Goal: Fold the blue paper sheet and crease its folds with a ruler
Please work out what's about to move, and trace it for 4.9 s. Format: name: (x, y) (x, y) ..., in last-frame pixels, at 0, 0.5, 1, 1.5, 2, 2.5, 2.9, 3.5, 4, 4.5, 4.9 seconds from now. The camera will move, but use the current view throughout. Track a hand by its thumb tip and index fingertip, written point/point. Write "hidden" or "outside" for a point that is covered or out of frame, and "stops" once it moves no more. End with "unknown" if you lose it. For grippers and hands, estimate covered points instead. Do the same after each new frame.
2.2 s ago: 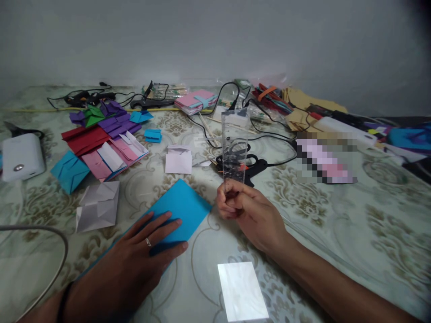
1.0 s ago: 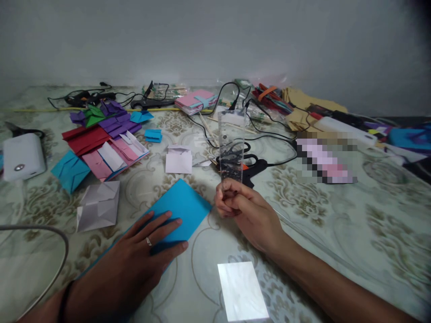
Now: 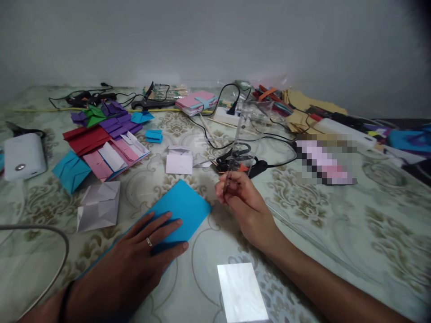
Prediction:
clear plastic ruler: (246, 151) (266, 146) (312, 141) (315, 188) (315, 172) (286, 154) (269, 151) (273, 157) (243, 171) (223, 209) (223, 198)
right hand: (222, 193)/(221, 181) (221, 185)/(226, 180) (234, 179)/(239, 183) (251, 178)/(226, 167) (228, 185)/(221, 185) (221, 193)/(220, 201) (230, 188)/(218, 197) (235, 189)/(217, 196) (207, 205)/(194, 201) (192, 231)/(185, 228) (192, 232)/(197, 241)

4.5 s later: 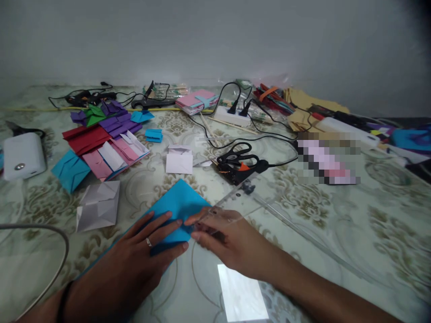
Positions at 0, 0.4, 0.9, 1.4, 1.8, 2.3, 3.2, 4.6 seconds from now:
clear plastic ruler: (224, 209) (223, 198) (228, 194) (233, 189) (235, 185) (237, 179) (244, 172) (247, 172)
right hand: (192, 231)/(184, 229) (192, 233)/(197, 242) (195, 225)/(208, 240) (198, 219)/(212, 234) (201, 216)/(216, 231) (207, 211)/(218, 224) (212, 205)/(222, 217) (213, 201)/(221, 213)

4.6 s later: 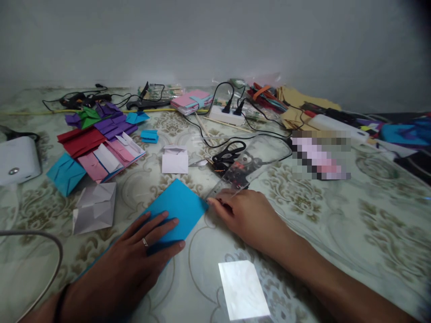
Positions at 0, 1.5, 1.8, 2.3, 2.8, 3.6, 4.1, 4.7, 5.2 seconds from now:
large blue paper sheet: (155, 232) (155, 234) (156, 234) (157, 234) (158, 235) (158, 235) (158, 236) (158, 238) (159, 248)
clear plastic ruler: (241, 170) (232, 172) (233, 179) (230, 188) (227, 189) (224, 196) (219, 205) (215, 206) (214, 207)
left hand: (148, 257)/(183, 248) (159, 264)/(180, 253) (159, 264)/(182, 251) (159, 264)/(183, 251) (159, 264)/(184, 252) (159, 263)/(184, 251) (160, 264)/(179, 252) (157, 261)/(179, 253) (158, 261)/(179, 244)
right hand: (209, 199)/(217, 212) (207, 198)/(204, 198) (207, 199)/(205, 199) (205, 203)/(203, 206) (199, 215)/(196, 218) (193, 227)/(193, 229) (190, 233)/(192, 238) (189, 236)/(191, 244) (187, 239)/(192, 242)

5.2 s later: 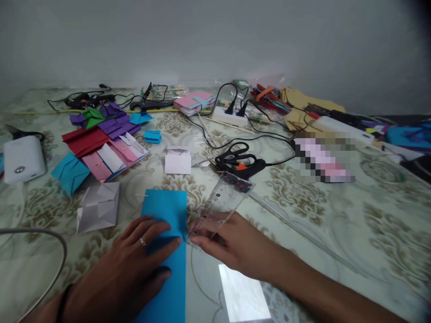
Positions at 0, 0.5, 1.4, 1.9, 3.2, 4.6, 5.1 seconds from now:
large blue paper sheet: (162, 248) (165, 246) (165, 242) (164, 240) (157, 237) (161, 240) (168, 244)
clear plastic ruler: (218, 208) (216, 211) (214, 220) (213, 219) (201, 272) (206, 241) (212, 221)
left hand: (160, 261)/(182, 244) (159, 268)/(178, 242) (162, 273)/(182, 240) (162, 265)/(186, 255) (161, 261)/(183, 234) (160, 275)/(184, 245) (162, 295)/(187, 252)
right hand: (190, 239)/(195, 242) (189, 243)/(191, 245) (187, 258)/(192, 259) (186, 260)/(192, 263) outside/(205, 317) (184, 286)/(185, 279) (189, 261)/(190, 261)

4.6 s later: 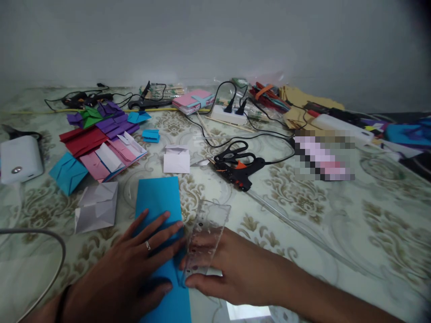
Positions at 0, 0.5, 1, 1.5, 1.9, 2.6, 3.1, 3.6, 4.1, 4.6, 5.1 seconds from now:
large blue paper sheet: (160, 240) (167, 244) (169, 246) (170, 246) (155, 261) (159, 284) (168, 281) (182, 285) (184, 280) (195, 285) (208, 294)
clear plastic ruler: (205, 240) (211, 221) (216, 208) (226, 185) (215, 195) (201, 199) (204, 202) (211, 210) stops
left hand: (159, 275)/(183, 245) (161, 295)/(186, 252) (160, 293)/(188, 257) (160, 297)/(193, 270) (160, 266)/(183, 244) (161, 243)/(165, 205) (162, 222)/(163, 190) (158, 219)/(156, 191) (146, 219)/(154, 192) (151, 259)/(151, 176) (164, 249)/(166, 189)
right hand: (183, 286)/(184, 279) (188, 261)/(189, 261) (191, 243)/(194, 245) (198, 210)/(197, 214) (207, 203)/(199, 189) (204, 209)/(190, 193) (205, 208)/(191, 194) (160, 310)/(157, 269) outside/(167, 271) (174, 286)/(181, 229) (164, 254)/(169, 200)

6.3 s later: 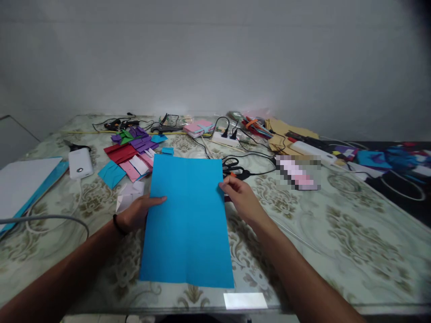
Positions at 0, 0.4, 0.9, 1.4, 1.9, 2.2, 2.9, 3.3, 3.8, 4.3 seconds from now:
large blue paper sheet: (187, 218) (186, 220) (189, 232) (191, 232) (191, 226) (189, 248) (184, 238) (185, 233) stops
left hand: (168, 197)/(176, 191) (166, 203)/(175, 189) (172, 202)/(173, 187) (171, 201)/(170, 185) (172, 213)/(175, 194) outside/(191, 269) (153, 277)/(164, 271) (159, 273)/(186, 257) (186, 296)/(200, 266) (178, 295)/(194, 261)
right hand: (217, 182)/(225, 189) (207, 192)/(203, 187) (210, 196)/(203, 188) (221, 199)/(208, 194) (233, 212)/(215, 201) (245, 260)/(226, 247) (245, 271)/(240, 276) (230, 247)/(232, 256) (228, 244)/(221, 235) (227, 242)/(222, 237)

